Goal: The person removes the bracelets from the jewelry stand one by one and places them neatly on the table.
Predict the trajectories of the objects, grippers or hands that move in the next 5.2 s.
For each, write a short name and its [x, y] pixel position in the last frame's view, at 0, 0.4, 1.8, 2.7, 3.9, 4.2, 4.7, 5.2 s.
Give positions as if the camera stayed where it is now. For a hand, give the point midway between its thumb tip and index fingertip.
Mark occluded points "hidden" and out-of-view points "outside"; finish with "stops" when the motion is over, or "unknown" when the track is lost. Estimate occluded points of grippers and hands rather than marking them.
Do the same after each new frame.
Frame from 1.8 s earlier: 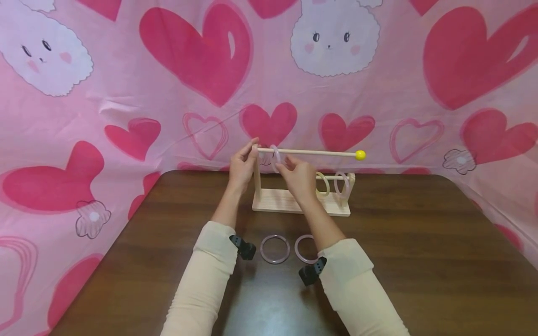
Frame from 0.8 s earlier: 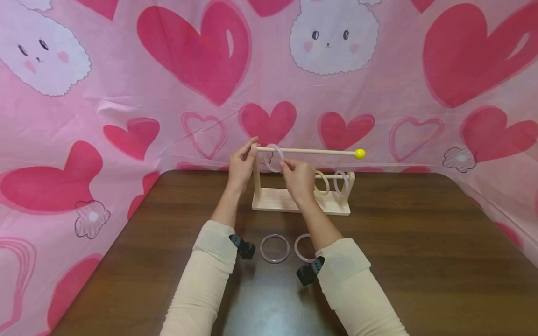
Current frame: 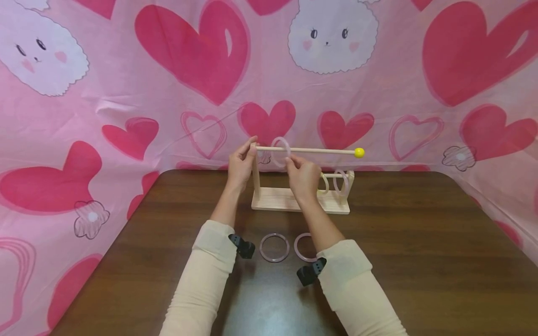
pale pink bangle: [280, 152] [286, 151] [304, 155] [317, 155] [332, 155] [334, 156] [342, 157] [348, 157]
right hand: [287, 155] [293, 154] [313, 160] [326, 160] [338, 161] [341, 162] [349, 163] [355, 164]

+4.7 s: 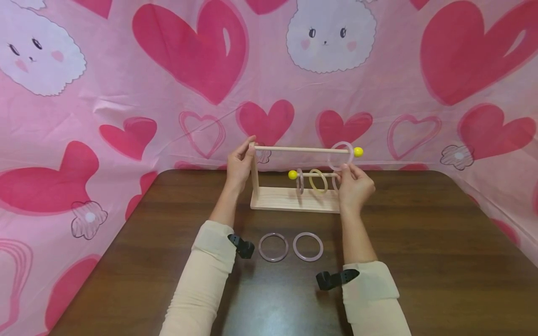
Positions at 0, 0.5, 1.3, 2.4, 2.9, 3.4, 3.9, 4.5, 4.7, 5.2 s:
pale pink bangle: [340, 157] [347, 156] [350, 159] [349, 175] [348, 177] [344, 190] [339, 207] [339, 227] [340, 232] [341, 241]
right hand: [348, 162] [354, 163] [356, 167] [359, 180] [359, 183] [358, 195] [352, 211] [354, 229] [353, 232] [354, 240]

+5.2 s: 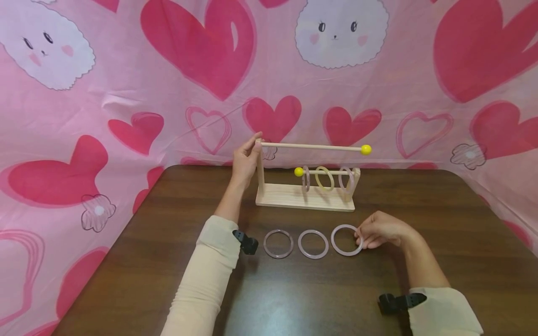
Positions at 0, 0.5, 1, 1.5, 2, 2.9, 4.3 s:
right hand: [360, 239] [362, 243] [364, 243] [366, 238] [361, 224] [332, 184] [307, 184]

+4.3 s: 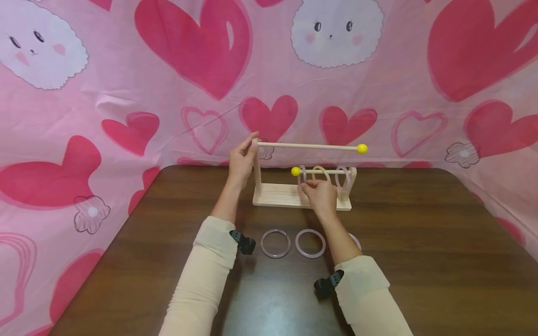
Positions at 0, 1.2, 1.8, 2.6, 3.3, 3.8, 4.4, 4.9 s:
translucent mauve bangle: [302, 179] [294, 175] [289, 180] [291, 194] [307, 211] [322, 217] [341, 221] [360, 227]
right hand: [304, 183] [303, 179] [299, 184] [305, 197] [320, 211] [336, 217] [355, 221] [374, 229]

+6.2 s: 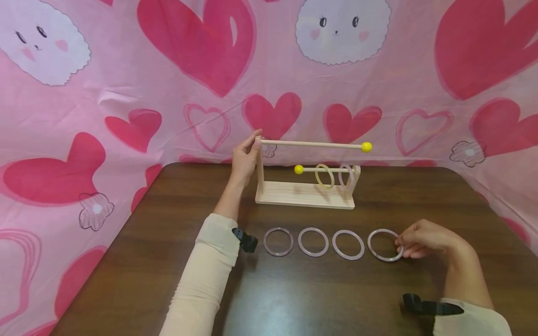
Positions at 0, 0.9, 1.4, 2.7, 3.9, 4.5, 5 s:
right hand: [401, 247] [404, 248] [405, 244] [374, 178] [332, 182] [330, 182] [326, 181]

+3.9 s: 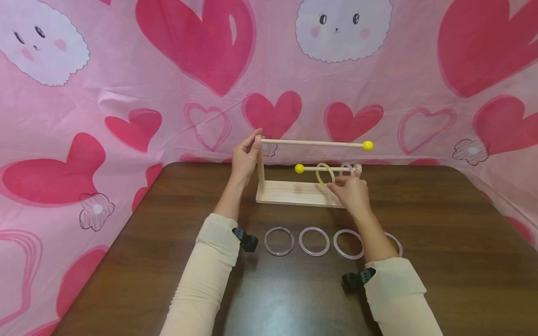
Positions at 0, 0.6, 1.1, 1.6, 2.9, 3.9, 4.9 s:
yellow bangle: [325, 175] [324, 176] [320, 173] [317, 173] [306, 172] [305, 180] [309, 195]
right hand: [333, 182] [331, 182] [327, 180] [324, 179] [313, 177] [316, 184] [320, 200]

